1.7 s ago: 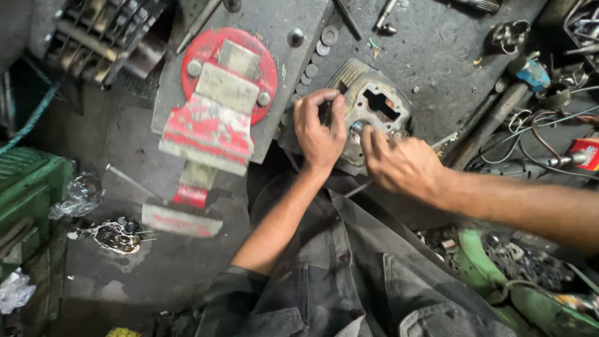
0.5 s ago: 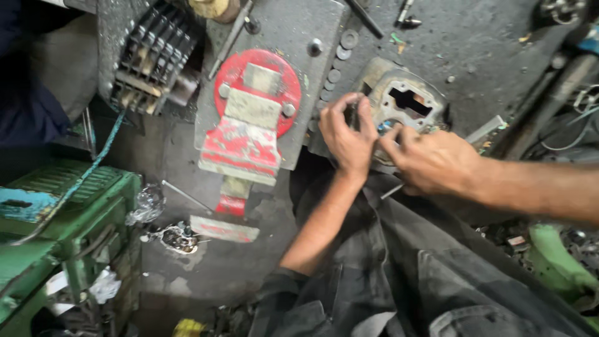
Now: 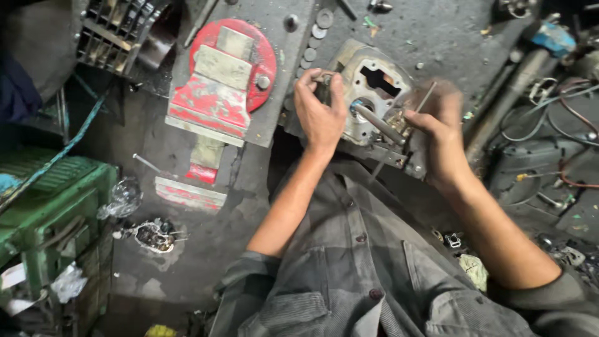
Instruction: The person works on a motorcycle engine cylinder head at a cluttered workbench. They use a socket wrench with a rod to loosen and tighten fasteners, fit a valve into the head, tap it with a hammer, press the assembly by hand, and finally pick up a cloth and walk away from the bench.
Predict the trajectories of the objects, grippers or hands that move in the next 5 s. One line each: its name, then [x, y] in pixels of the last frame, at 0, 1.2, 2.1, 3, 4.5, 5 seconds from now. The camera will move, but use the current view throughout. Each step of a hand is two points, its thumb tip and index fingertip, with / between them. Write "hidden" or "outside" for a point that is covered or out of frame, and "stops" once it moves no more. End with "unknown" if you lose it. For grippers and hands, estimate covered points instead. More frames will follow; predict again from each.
left hand: [340, 78]/[319, 73] [337, 80]/[326, 84] [337, 86]/[328, 92] [344, 88]/[336, 99] [317, 121]/[306, 93] [304, 137]/[304, 103]
right hand: [404, 125]/[409, 96] [420, 137]/[418, 91] [383, 126]/[372, 121] [383, 131]/[382, 124] [466, 179]/[472, 170] unknown

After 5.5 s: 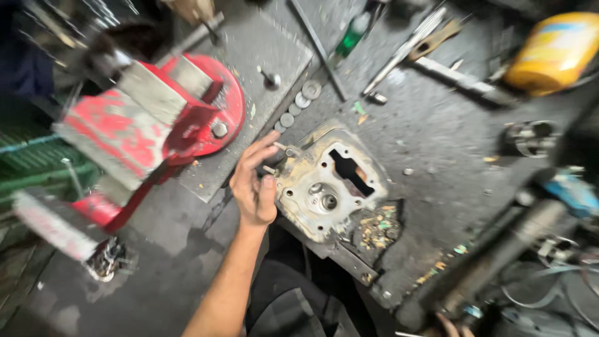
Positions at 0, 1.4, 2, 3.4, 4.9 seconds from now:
motorcycle cylinder head: [330, 183] [325, 189] [317, 178] [319, 160] [318, 231]
left hand: [271, 174]/[271, 148] [285, 168]/[283, 136] [270, 189]/[265, 144] [267, 182]/[265, 175] [306, 283]/[299, 245]

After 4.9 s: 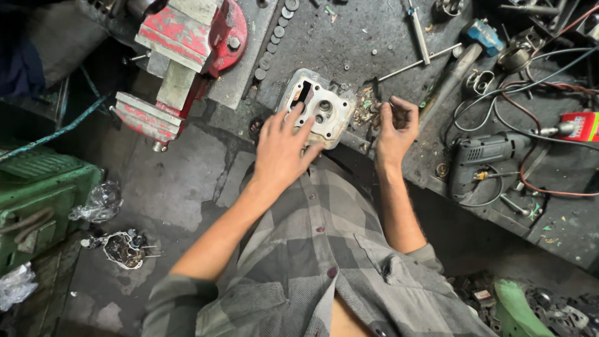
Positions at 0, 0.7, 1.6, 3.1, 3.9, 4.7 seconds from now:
motorcycle cylinder head: [317, 110] [321, 111] [315, 108] [311, 112] [311, 113] [328, 74]
small engine valve: [397, 112] [386, 113] [380, 101] [326, 109] [325, 108] hidden
left hand: [318, 148]/[305, 125] [325, 122]/[295, 61] [331, 138]/[335, 122] [286, 167]/[279, 151] [305, 139]/[300, 122] [332, 114]/[326, 93]
right hand: [385, 105]/[392, 100] [378, 113]/[384, 108] [376, 107]/[381, 102] [336, 108]/[345, 109] [324, 135]/[324, 119] [361, 59]/[353, 46]

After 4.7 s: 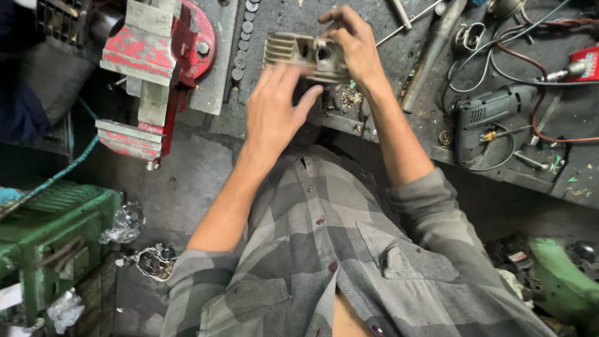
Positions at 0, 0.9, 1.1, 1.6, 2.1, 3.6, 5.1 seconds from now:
left hand: [314, 99]/[304, 79] [310, 84]/[310, 25] [314, 82]/[310, 26] [314, 85]/[310, 29] [308, 84]/[313, 28] [310, 85]/[311, 32] [325, 88]/[311, 34]
right hand: [335, 35]/[324, 24] [332, 26]/[322, 17] [333, 25]/[323, 15] [333, 26]/[321, 18] [334, 28]/[321, 18] [329, 21]/[318, 18] [331, 20]/[327, 10]

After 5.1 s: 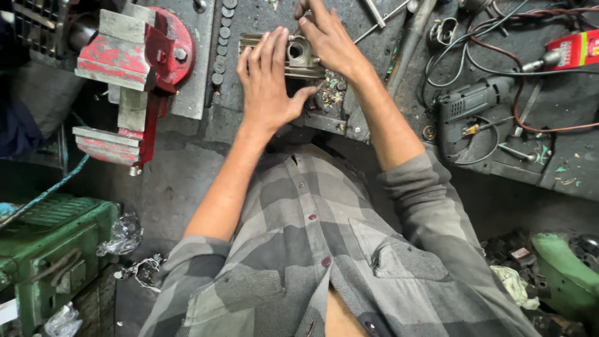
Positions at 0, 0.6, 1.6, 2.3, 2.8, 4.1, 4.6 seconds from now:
motorcycle cylinder head: [284, 56] [284, 63] [285, 64] [287, 63] [285, 64] [285, 59] [275, 92]
left hand: [302, 88]/[280, 35] [292, 92]/[283, 35] [293, 103]/[283, 47] [293, 91]/[286, 40] [305, 98]/[285, 48] [306, 90]/[285, 39] [266, 120]/[271, 113]
right hand: [302, 21]/[298, 12] [309, 32]/[303, 14] [310, 35]/[304, 28] [314, 37]/[302, 25] [313, 40]/[299, 32] [311, 33]/[295, 21] [295, 102]/[285, 84]

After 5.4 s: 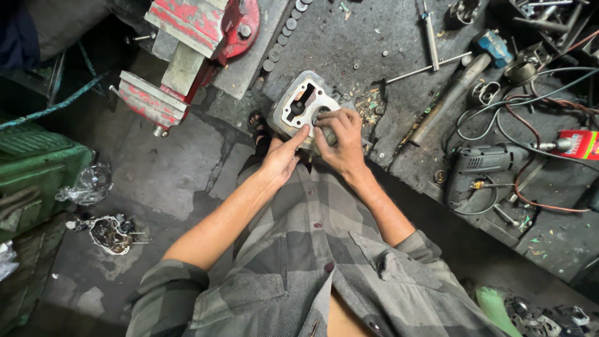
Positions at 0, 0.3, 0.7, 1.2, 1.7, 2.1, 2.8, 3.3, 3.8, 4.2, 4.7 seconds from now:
motorcycle cylinder head: [307, 112] [307, 112] [307, 112] [306, 109] [313, 114] [313, 114] [315, 114] [312, 121] [317, 110] [331, 83] [330, 85]
left hand: [304, 129]/[298, 119] [304, 130]/[300, 121] [305, 130]/[304, 122] [305, 129]/[306, 123] [305, 124]/[312, 126] [309, 123]/[316, 127] [272, 107]/[275, 96] [293, 116]/[302, 72] [302, 91]/[302, 72] [311, 68]/[316, 51] [311, 70]/[318, 56]
right hand: [319, 131]/[321, 123] [318, 130]/[328, 117] [320, 131]/[330, 118] [324, 134]/[328, 119] [596, 26]/[591, 20] [405, 16]/[406, 10] outside [339, 154]/[335, 150] [343, 130]/[344, 131] [347, 112]/[362, 95] [325, 111]/[339, 93]

